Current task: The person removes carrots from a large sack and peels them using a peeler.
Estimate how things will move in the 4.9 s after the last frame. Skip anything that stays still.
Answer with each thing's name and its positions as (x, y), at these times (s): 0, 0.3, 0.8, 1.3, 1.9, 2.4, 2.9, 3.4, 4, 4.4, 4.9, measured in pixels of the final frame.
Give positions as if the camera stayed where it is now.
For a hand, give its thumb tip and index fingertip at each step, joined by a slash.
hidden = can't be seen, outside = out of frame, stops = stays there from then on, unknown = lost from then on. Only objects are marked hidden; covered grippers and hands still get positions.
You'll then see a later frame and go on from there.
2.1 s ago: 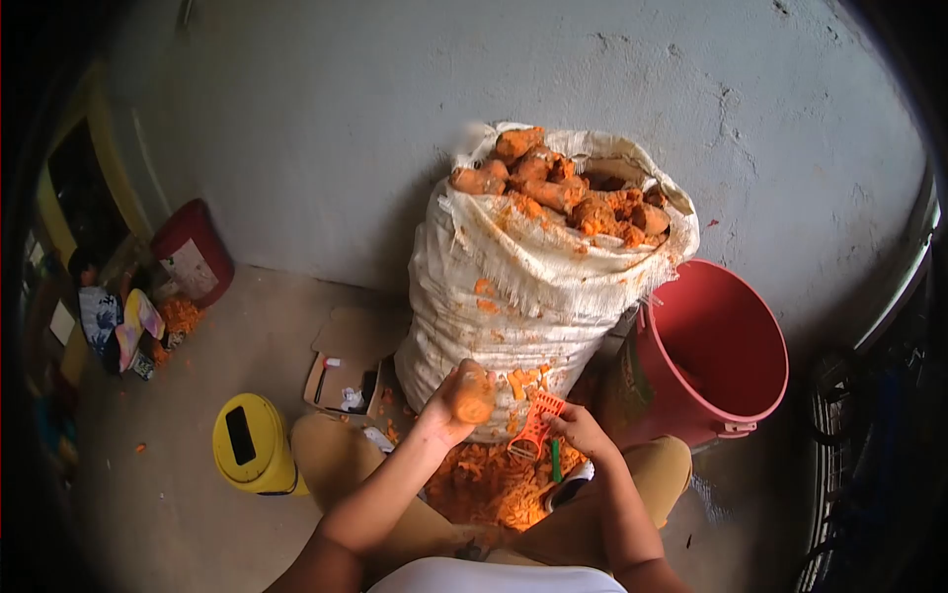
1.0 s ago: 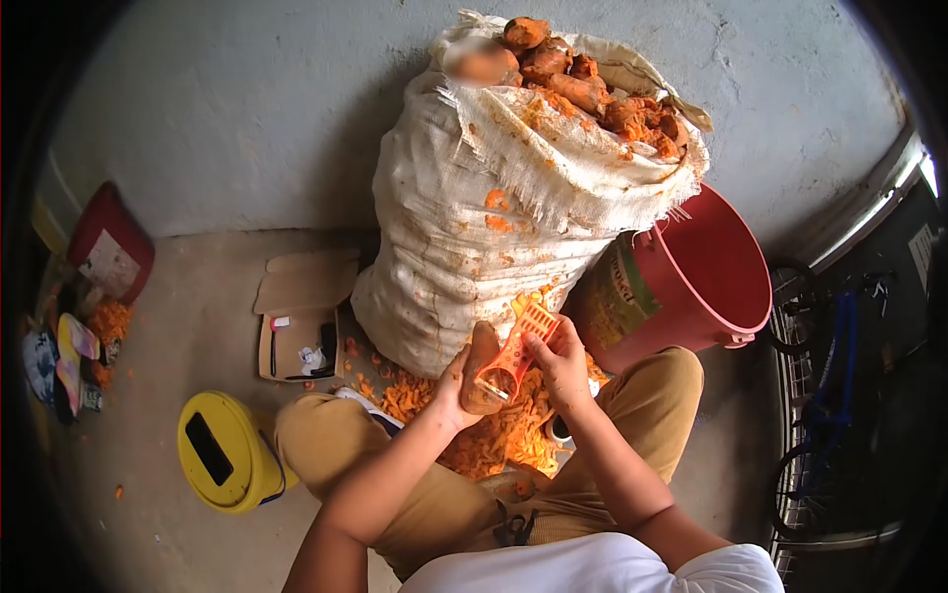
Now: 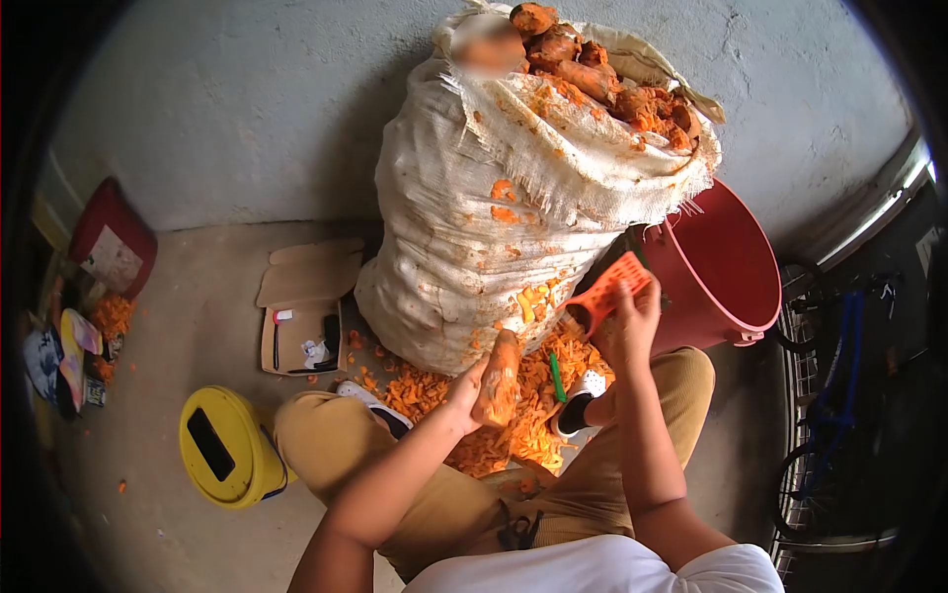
large carrot: (499, 380) (499, 373) (499, 380) (499, 369) (495, 383) (497, 365) (496, 380) (508, 406) (504, 400) stops
orange plastic peeler: (607, 295) (535, 341) (510, 374) (518, 368) (509, 376) (522, 365) (513, 375) (596, 318) (514, 378) (589, 326) (592, 325)
left hand: (486, 353)/(512, 362) (491, 346)/(517, 353) (492, 352)/(517, 359) (493, 341)/(515, 347) (492, 354)/(518, 360) (482, 343)/(509, 349) (483, 353)/(513, 355) (498, 376)/(525, 381) (488, 367)/(520, 370) (495, 371)/(524, 380) (496, 370)/(523, 380)
right hand: (623, 279)/(627, 269) (550, 329)/(560, 314) (519, 359)/(528, 338) (534, 345)/(540, 329) (520, 356)/(531, 335) (541, 342)/(549, 330) (528, 350)/(536, 331) (618, 301)/(625, 298) (533, 352)/(541, 336) (612, 309)/(616, 301) (616, 309)/(620, 299)

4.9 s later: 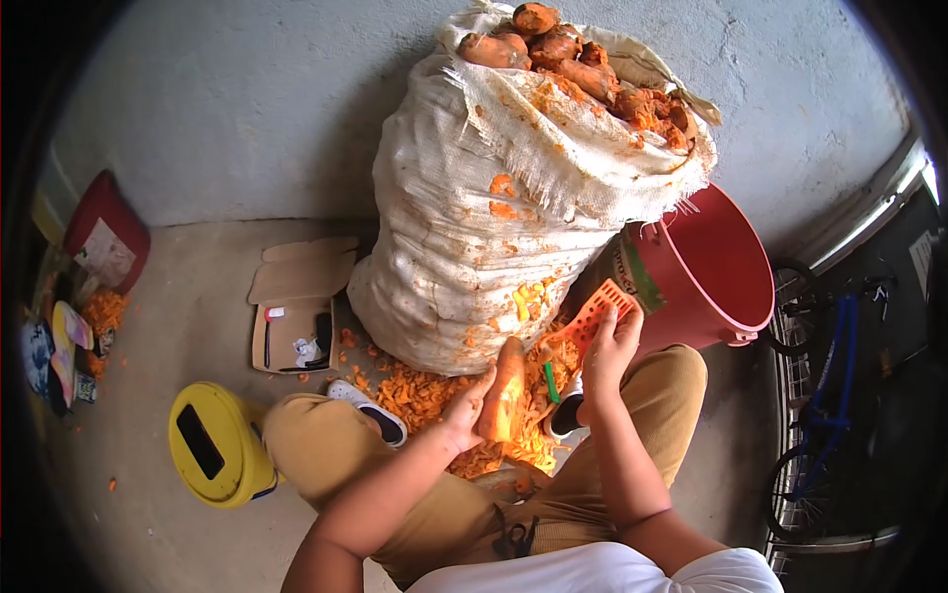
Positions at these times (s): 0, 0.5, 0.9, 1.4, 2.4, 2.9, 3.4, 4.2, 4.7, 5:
large carrot: (504, 390) (498, 384) (509, 383) (498, 385) (499, 385) (493, 384) (487, 376) stops
orange plastic peeler: (590, 320) (519, 367) (554, 334) (596, 330) (561, 348) (570, 340) (529, 364) (533, 361) (539, 352) (508, 371)
left hand: (493, 365)/(520, 376) (488, 361)/(516, 367) (499, 360)/(524, 366) (482, 362)/(510, 366) (488, 361)/(511, 364) (479, 359)/(503, 364) (479, 352)/(500, 355) (478, 350)/(500, 355) (474, 348)/(504, 347) (472, 350)/(504, 347)
right hand: (614, 304)/(618, 294) (538, 343)/(546, 330) (579, 317)/(584, 307) (619, 316)/(617, 307) (583, 332)/(592, 313) (587, 320)/(590, 304) (542, 348)/(559, 329) (547, 348)/(562, 328) (564, 325)/(571, 309) (525, 344)/(531, 330)

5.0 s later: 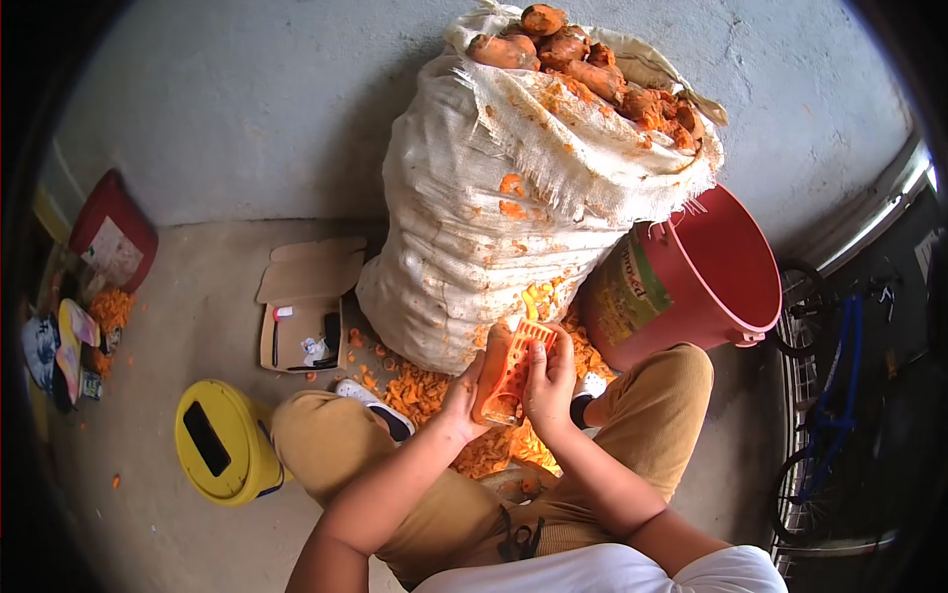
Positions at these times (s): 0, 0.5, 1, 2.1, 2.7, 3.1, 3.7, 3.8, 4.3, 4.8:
large carrot: (493, 375) (503, 384) (495, 377) (509, 383) (507, 385) (505, 381) (504, 384) (501, 380) (503, 385) (514, 398)
orange plastic peeler: (517, 369) (592, 317) (532, 356) (536, 355) (544, 358) (533, 367) (529, 373) (529, 373) (592, 343) (553, 347)
left hand: (482, 349)/(513, 346) (484, 354)/(512, 360) (484, 347)/(516, 346) (497, 354)/(528, 354) (494, 355)/(524, 356) (492, 355)/(525, 353) (489, 356)/(521, 355) (487, 354)/(520, 354) (487, 357)/(514, 364) (499, 370)/(529, 375)
right hand: (534, 342)/(540, 328) (616, 302)/(620, 292) (551, 330)/(556, 313) (554, 333)/(558, 321) (566, 331)/(569, 318) (557, 340)/(557, 328) (550, 347)/(555, 333) (552, 346)/(557, 334) (616, 323)/(615, 314) (576, 330)/(586, 317)

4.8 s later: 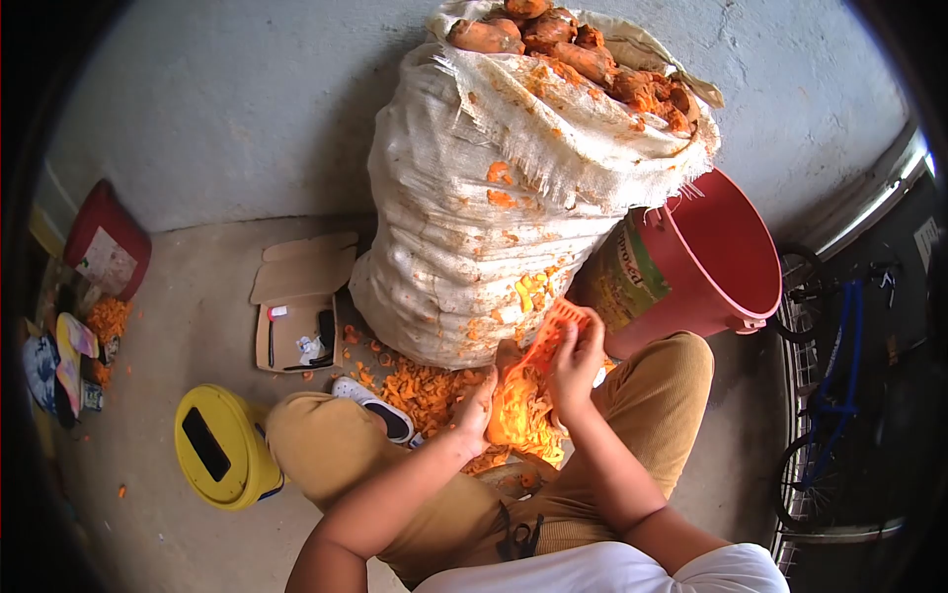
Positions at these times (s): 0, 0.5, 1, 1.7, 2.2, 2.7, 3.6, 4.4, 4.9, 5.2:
large carrot: (508, 394) (503, 385) (508, 376) (496, 369) (530, 387) (521, 381) (517, 379) (517, 385) (380, 327) (401, 318)
orange plastic peeler: (547, 341) (526, 360) (575, 319) (555, 365) (576, 344) (585, 309) (567, 326) (582, 319) (499, 307) (487, 305)
left hand: (492, 366)/(524, 370) (478, 355)/(518, 352) (483, 349)/(516, 356) (443, 352)/(485, 337) (499, 379)/(539, 362) (525, 410)/(538, 374) (524, 402)/(524, 378) (520, 406)/(523, 385) (390, 326)/(390, 324) (411, 323)/(410, 321)
right hand: (571, 323)/(580, 309) (550, 340)/(554, 327) (602, 304)/(607, 297) (555, 354)/(542, 346) (568, 325)/(560, 327) (589, 303)/(592, 294) (576, 310)/(582, 295) (593, 302)/(598, 300) (513, 297)/(521, 299) (493, 298)/(502, 298)

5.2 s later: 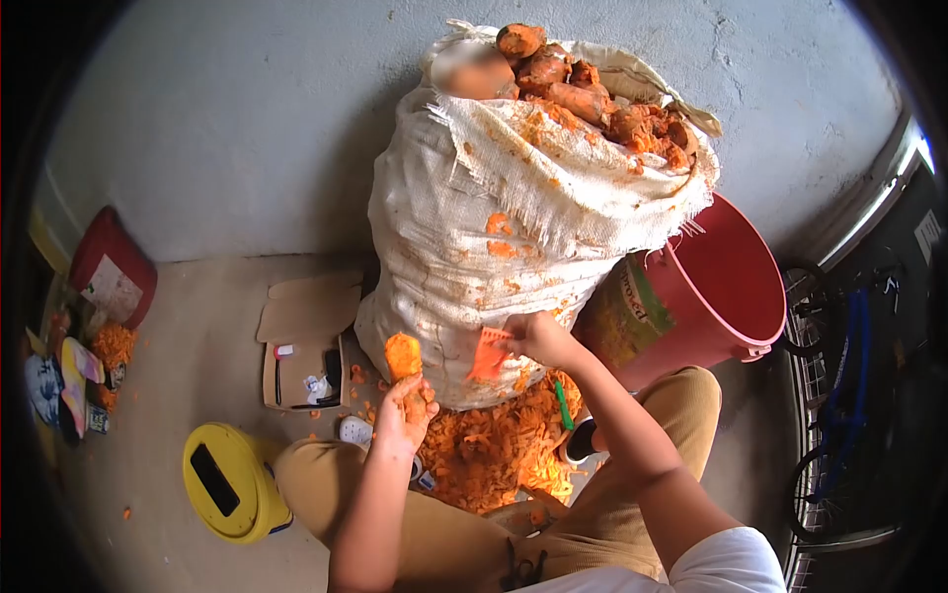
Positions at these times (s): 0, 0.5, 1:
large carrot: (406, 371) (410, 374) (427, 374)
left hand: (415, 375)/(415, 372) (417, 374)/(420, 372) (434, 386)/(437, 379)
right hand: (496, 348)/(505, 346) (498, 342)/(509, 333) (511, 333)/(527, 329)

